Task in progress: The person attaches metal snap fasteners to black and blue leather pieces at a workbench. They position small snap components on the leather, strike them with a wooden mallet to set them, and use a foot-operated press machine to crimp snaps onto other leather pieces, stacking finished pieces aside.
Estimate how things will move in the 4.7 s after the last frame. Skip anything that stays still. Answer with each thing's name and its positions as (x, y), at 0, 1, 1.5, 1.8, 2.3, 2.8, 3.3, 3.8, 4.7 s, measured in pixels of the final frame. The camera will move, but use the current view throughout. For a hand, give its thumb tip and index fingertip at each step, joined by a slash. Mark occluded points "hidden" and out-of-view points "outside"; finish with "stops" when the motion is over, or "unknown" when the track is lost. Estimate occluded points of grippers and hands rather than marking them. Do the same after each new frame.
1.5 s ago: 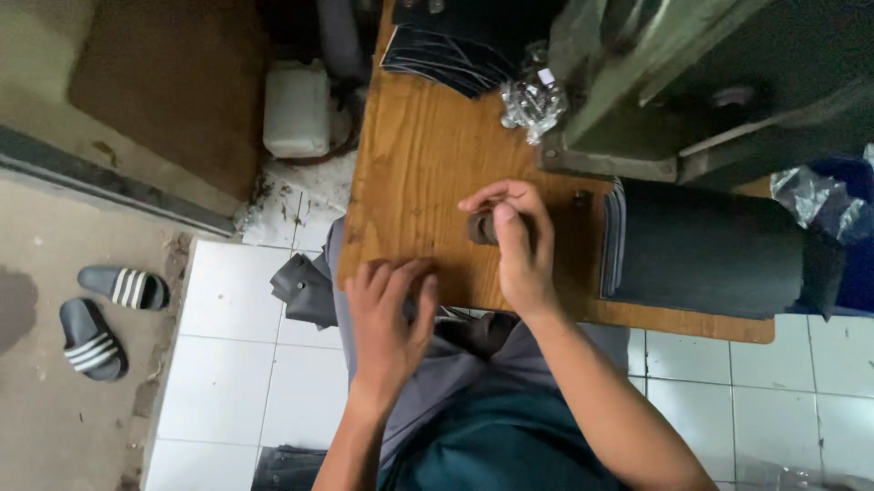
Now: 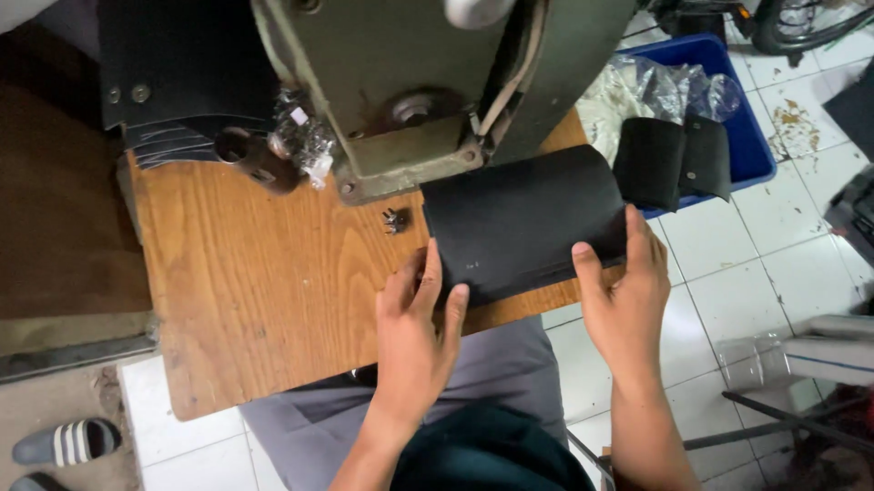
black leather piece: (526, 225) (363, 308) (226, 330) (235, 327) stops
silver metal snap part: (393, 222) (393, 222) (393, 222) (374, 237) (347, 370) (313, 364) (347, 371) (294, 385) (360, 400)
dark round metal snap part: (393, 222) (393, 222) (393, 222) (375, 237) (350, 369) (349, 369) (348, 370) (365, 329) (397, 253)
left hand: (462, 290)/(439, 243) (310, 387)/(285, 368) (236, 408)/(178, 395) (168, 460)/(137, 446) (278, 396)/(279, 384) (291, 393)/(278, 378) (309, 402)/(305, 397) (257, 412)/(263, 408) (321, 436)/(294, 429)
right hand: (578, 252)/(628, 212) (469, 325)/(491, 275) (351, 250)/(345, 213) (343, 268)/(324, 251) (325, 409)/(298, 365) (324, 364)/(317, 350) (328, 397)/(324, 388) (335, 401)/(328, 397) (345, 422)/(334, 405)

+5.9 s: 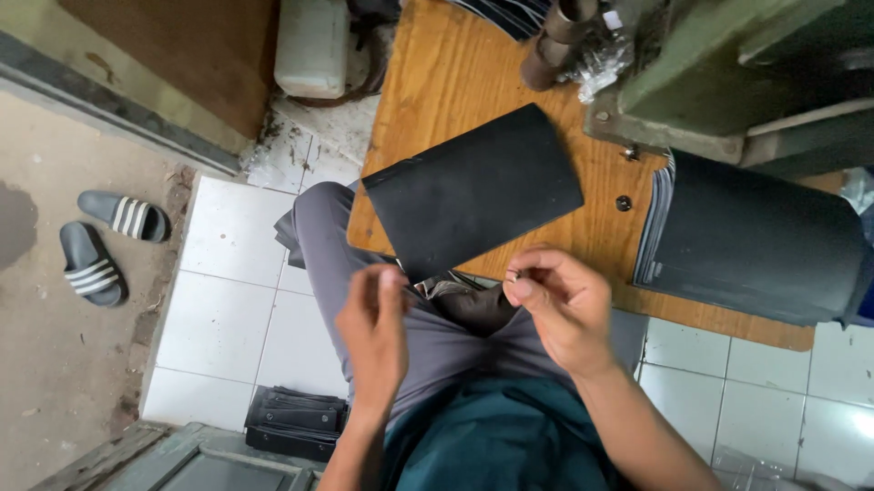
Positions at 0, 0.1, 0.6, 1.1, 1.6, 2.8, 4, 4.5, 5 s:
black leather piece: (472, 190) (472, 190) (454, 192) (449, 197) (444, 207) (446, 207) (441, 208) (446, 202) (409, 225)
silver metal snap part: (519, 274) (487, 269) (430, 272) (411, 287) (416, 282) hidden hidden hidden hidden
dark round metal snap part: (623, 203) (623, 203) (623, 203) (623, 203) (623, 203) (623, 203) (623, 203) (623, 203) (596, 209)
left hand: (392, 276)/(404, 275) (411, 277)/(419, 277) (400, 275)/(421, 262) (411, 289)/(421, 264) (403, 296)/(422, 274) (406, 310)/(427, 296) (406, 314)/(418, 291) (415, 310)/(423, 296) (353, 281)/(353, 282)
right hand: (517, 291)/(515, 267) (489, 274)/(489, 261) (434, 268)/(426, 270) (413, 288)/(414, 290) (416, 282)/(420, 281) (441, 293)/(433, 290) (433, 293)/(421, 291) (419, 284)/(437, 265) (560, 204)/(568, 174)

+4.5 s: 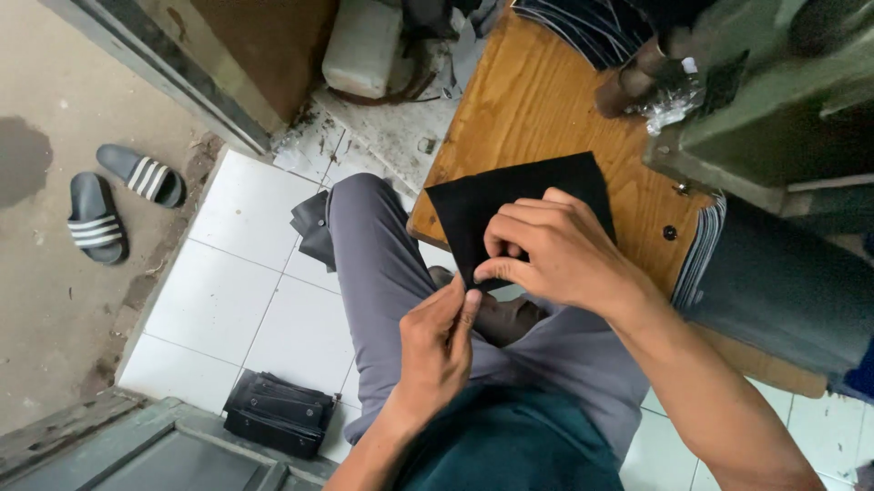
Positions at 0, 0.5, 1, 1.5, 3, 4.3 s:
black leather piece: (516, 199) (471, 216) (460, 217) (460, 228) (447, 225) (447, 213)
dark round metal snap part: (669, 232) (642, 232) (618, 233) (595, 233) (551, 257) (580, 260)
left hand: (476, 295)/(484, 283) (410, 260)/(407, 261) (398, 261)/(388, 243) (419, 271)/(428, 297) (402, 265)/(433, 309) (470, 258)/(477, 240)
right hand: (479, 271)/(501, 256) (627, 217)/(641, 191) (667, 263)/(666, 244) (597, 244)/(599, 228) (552, 269)/(552, 254) (575, 265)/(579, 249)

